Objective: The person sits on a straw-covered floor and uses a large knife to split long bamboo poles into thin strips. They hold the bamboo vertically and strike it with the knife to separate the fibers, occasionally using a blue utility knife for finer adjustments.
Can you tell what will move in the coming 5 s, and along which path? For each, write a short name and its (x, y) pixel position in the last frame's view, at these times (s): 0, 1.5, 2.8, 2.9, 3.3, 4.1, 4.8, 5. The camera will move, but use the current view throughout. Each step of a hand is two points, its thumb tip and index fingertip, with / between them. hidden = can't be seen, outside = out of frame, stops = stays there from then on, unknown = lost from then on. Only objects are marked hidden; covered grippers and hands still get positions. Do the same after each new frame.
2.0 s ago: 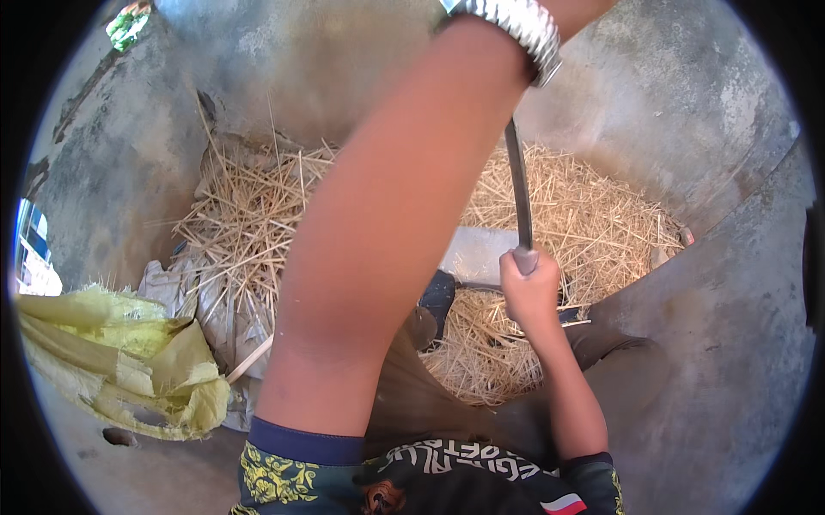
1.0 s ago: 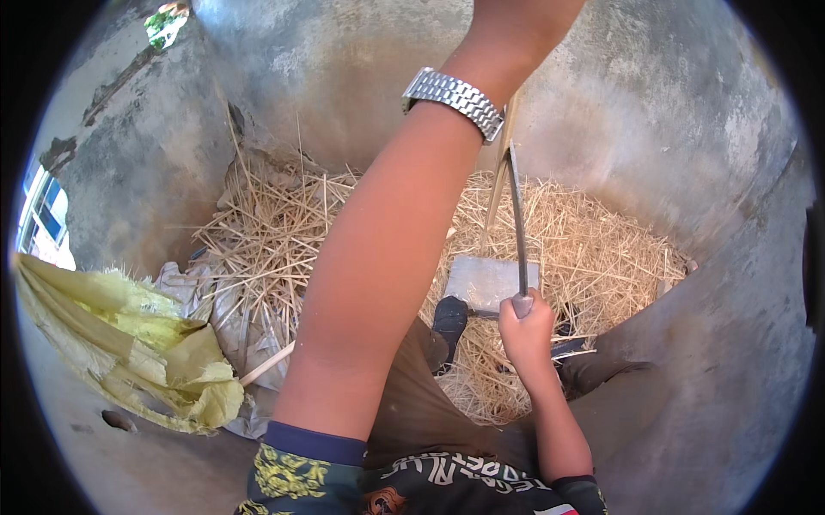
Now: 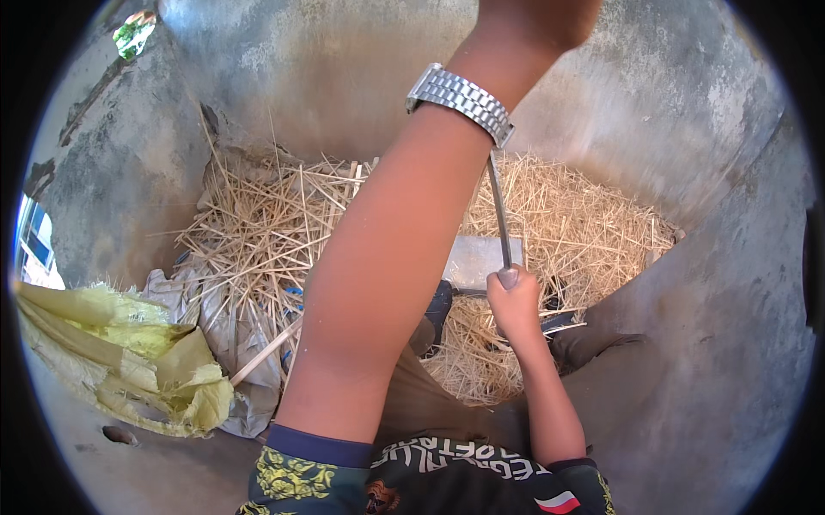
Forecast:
large curved machete: (500, 219) (481, 206) (478, 245) (504, 233) (485, 198) (647, 189) (553, 209) (501, 227)
long bamboo strip: hidden (449, 82) (459, 97) (460, 98) (490, 92) (514, 81) (520, 93) (505, 83)
right hand: (494, 276)/(498, 286) (480, 268)/(485, 274) (467, 281)/(469, 287) (487, 276)/(489, 282) (485, 260)/(492, 274) (554, 252)/(556, 267) (508, 268)/(510, 283) (496, 284)/(500, 298)

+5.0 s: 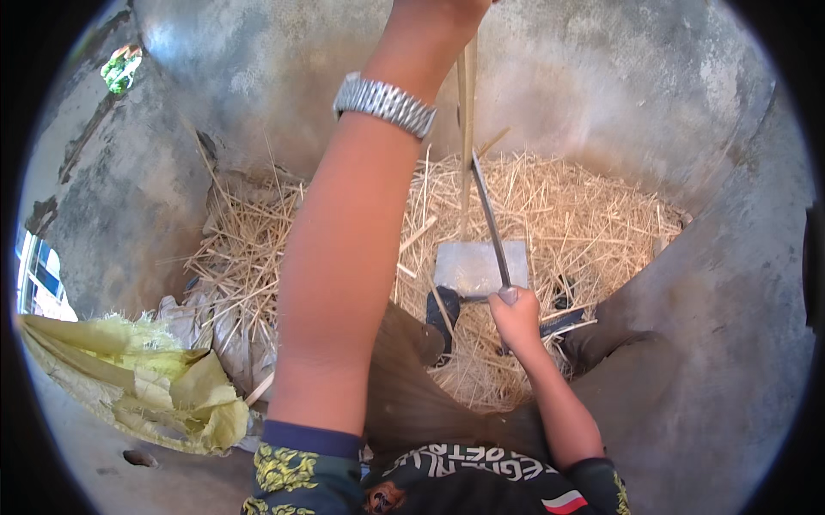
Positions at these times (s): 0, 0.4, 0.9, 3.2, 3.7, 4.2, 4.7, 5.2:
large curved machete: (494, 232) (479, 170) (465, 197) (549, 176) (501, 238) (450, 197) (485, 195) (491, 195)
long bamboo strip: (467, 88) (447, 105) (426, 90) hidden hidden hidden (454, 81) (452, 91)
right hand: (494, 291)/(498, 304) (463, 242)/(469, 258) (468, 260)/(472, 274) (492, 231)/(497, 252) (489, 278)/(490, 289) (448, 258)/(454, 267) (483, 246)/(490, 262) (499, 266)/(506, 278)

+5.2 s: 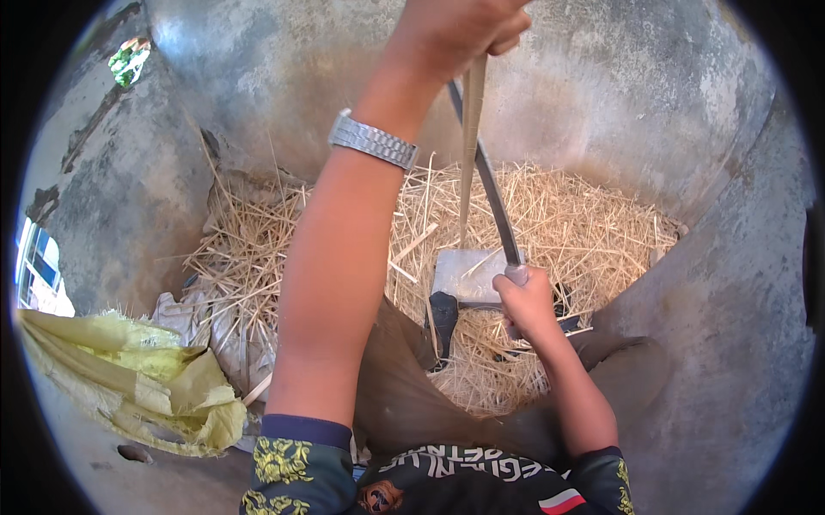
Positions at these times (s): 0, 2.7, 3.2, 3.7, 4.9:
large curved machete: (496, 206) (477, 263) (475, 256) (490, 256) (492, 119)
long bamboo strip: (472, 109) hidden hidden hidden (484, 83)
right hand: (502, 274)/(508, 285) (471, 301)/(473, 311) (466, 295)/(470, 305) (475, 284)/(475, 291) (465, 136)/(476, 148)

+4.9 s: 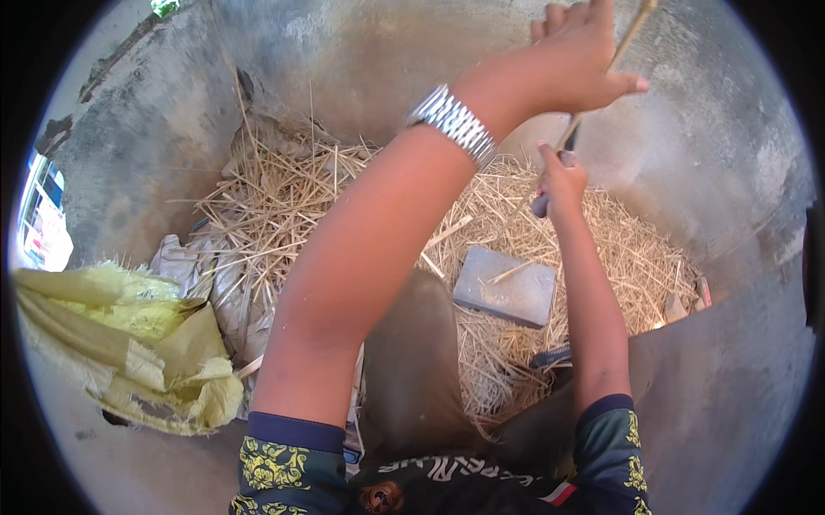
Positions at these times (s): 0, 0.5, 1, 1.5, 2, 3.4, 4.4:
large curved machete: (572, 136) (576, 128) (588, 128) (588, 131) (585, 131) (494, 106) (531, 268)
long bamboo strip: (586, 103) (573, 160) (565, 164) (561, 155) (560, 154) (494, 106) (471, 203)
blue utility knife: hidden (393, 155) (393, 155) hidden hidden (444, 50) (453, 107)
left hand: (629, 63)/outside (386, 172)/(384, 170) (386, 166)/(389, 160) (381, 174)/(380, 170) (389, 169)/(388, 166) (453, 68)/(429, 68) (376, 119)/(469, 146)
right hand: (541, 146)/(547, 162) (561, 161)/(562, 171) (555, 157)/(561, 160) (549, 158)/(554, 160) (548, 157)/(552, 158) (505, 175)/(513, 174) (528, 306)/(531, 312)

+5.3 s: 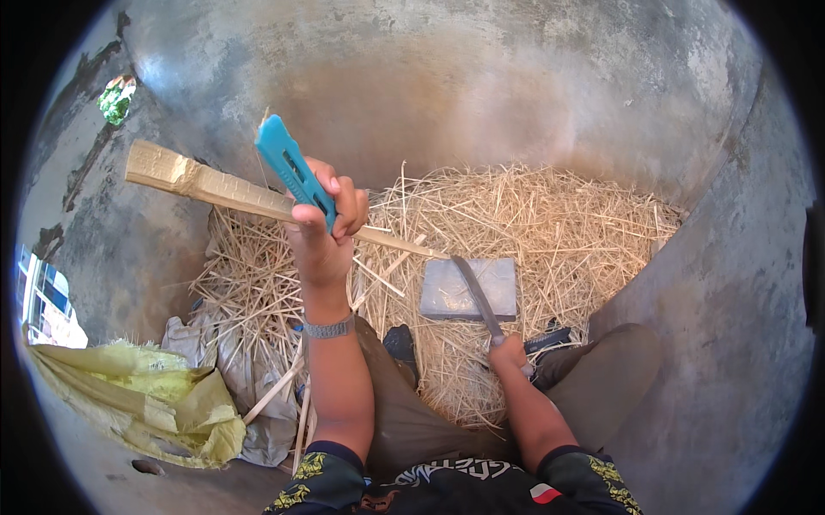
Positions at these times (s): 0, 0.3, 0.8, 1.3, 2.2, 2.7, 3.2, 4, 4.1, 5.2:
large curved machete: (482, 305) (499, 327) (498, 351) stops
long bamboo strip: (316, 216) (309, 215) (340, 212) (337, 215) (377, 214) (366, 221) (383, 228) (254, 282) (232, 297) (294, 319)
blue utility knife: (297, 174) (283, 170) (367, 182) (475, 179) (440, 206) (453, 214) (466, 221) (512, 255) (510, 260) (444, 302)
left hand: (270, 221)/(336, 191) (264, 202)/(330, 195) (325, 217)/(397, 222) (376, 185)/(405, 168) (421, 167)/(421, 171) (425, 183)/(427, 188) (452, 196)/(455, 196) (204, 242)/(219, 226) (178, 260)/(193, 244) (165, 379)/(243, 347)
right hand: (494, 344)/(505, 345) (493, 359)/(515, 362) (389, 216)/(389, 175) (465, 182)/(474, 172) (459, 254)/(446, 262) (475, 258)/(456, 234) (473, 244)/(452, 239) (508, 282)/(498, 246) (511, 292)/(500, 250) (437, 308)/(446, 319)

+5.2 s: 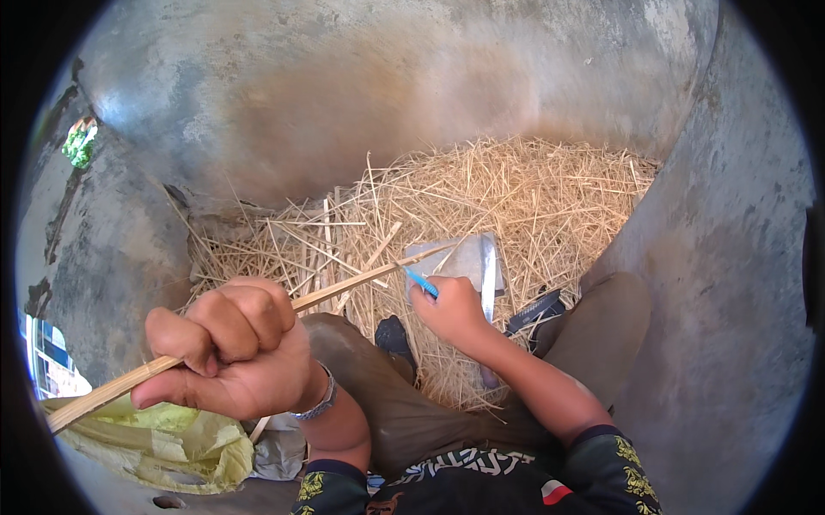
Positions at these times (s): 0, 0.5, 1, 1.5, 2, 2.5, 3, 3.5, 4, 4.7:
long bamboo strip: (251, 322) (272, 308) (279, 317) (319, 225) (328, 221) (318, 236) (317, 239) (324, 258) (325, 261) (323, 265)
blue utility knife: (424, 286) (437, 270) (461, 275) (443, 263) (423, 260) (416, 261) (417, 250) (443, 280) (417, 271) (445, 271)
left hand: (138, 400)/(207, 358) (138, 384)/(207, 348) (132, 411)/(200, 371) (232, 244)/(317, 223) (249, 232)/(319, 232) (246, 242)/(316, 238) (253, 248)/(321, 244) (252, 280)/(327, 266) (239, 282)/(307, 269) (255, 286)/(326, 269)
right hand: (417, 292)/(429, 303) (437, 275)/(445, 287) (462, 288)/(467, 294) (433, 256)/(440, 278) (419, 266)/(425, 278) (410, 268)/(415, 270) (416, 257)/(427, 267) (437, 289)/(442, 298) (414, 274)/(419, 283) (436, 274)/(441, 287)

